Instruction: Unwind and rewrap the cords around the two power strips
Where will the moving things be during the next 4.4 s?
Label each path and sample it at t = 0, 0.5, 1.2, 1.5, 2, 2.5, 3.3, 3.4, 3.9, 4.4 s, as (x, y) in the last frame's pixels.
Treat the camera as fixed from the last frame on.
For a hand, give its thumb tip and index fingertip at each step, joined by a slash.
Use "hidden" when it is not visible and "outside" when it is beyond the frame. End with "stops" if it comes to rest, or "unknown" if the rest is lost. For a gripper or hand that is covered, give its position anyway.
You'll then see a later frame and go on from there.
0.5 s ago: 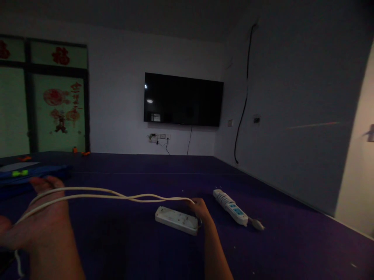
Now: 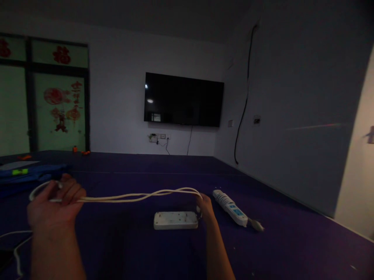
white power strip with cream cord: (175, 220) (174, 213) (170, 215) (167, 217) (162, 211) (135, 216) (134, 217) (135, 217) (143, 212) (143, 213)
left hand: (58, 183)/(65, 181) (131, 171)/(129, 181) (179, 193)/(168, 206) (186, 211)/(180, 209) (176, 184)/(171, 192) (144, 167)/(145, 175) unknown
right hand: (195, 193)/(196, 201) (191, 182)/(188, 189) (169, 180)/(168, 182) (169, 183)/(168, 183) (173, 179)/(174, 168) (159, 203)/(162, 178) (166, 190)/(159, 185) (164, 192)/(160, 184) (165, 174)/(161, 170) (180, 166)/(176, 172)

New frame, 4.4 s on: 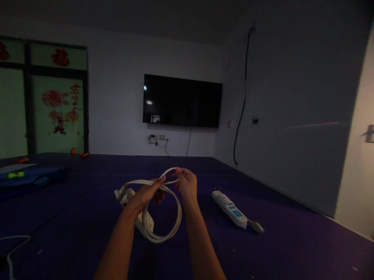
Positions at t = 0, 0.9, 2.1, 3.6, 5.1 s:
white power strip with cream cord: (140, 215) (133, 219) (133, 225) (133, 231) (130, 228)
left hand: (166, 177)/(166, 189) (150, 166)/(158, 174) (159, 171)/(158, 176) (154, 167)/(158, 176) (154, 171)/(152, 171)
right hand: (177, 167)/(174, 174) (160, 180)/(161, 186) (162, 175)/(164, 170) (168, 174)/(164, 176) (174, 170)/(170, 169)

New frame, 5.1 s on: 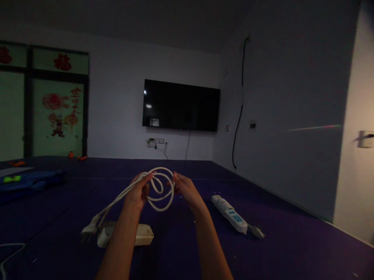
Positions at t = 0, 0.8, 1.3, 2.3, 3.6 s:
white power strip with cream cord: (129, 234) (131, 236) (130, 235) (139, 220) (167, 257)
left hand: (153, 175)/(152, 175) (164, 179)/(155, 177) (156, 177)/(153, 180) (154, 182)/(149, 189) (159, 183)/(153, 169)
right hand: (174, 174)/(169, 173) (165, 181)/(168, 176) (162, 179)/(163, 189) (172, 174)/(167, 174) (160, 184)/(150, 190)

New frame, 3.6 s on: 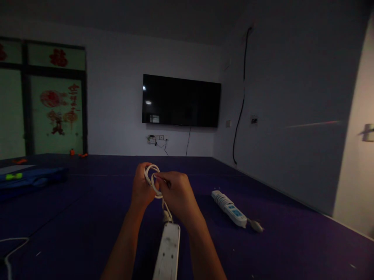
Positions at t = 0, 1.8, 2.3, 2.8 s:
white power strip with cream cord: (168, 251) (169, 264) (155, 258) hidden
right hand: (160, 180)/(150, 186) (144, 179)/(145, 160) (141, 186)/(145, 152) (148, 178)/(146, 163)

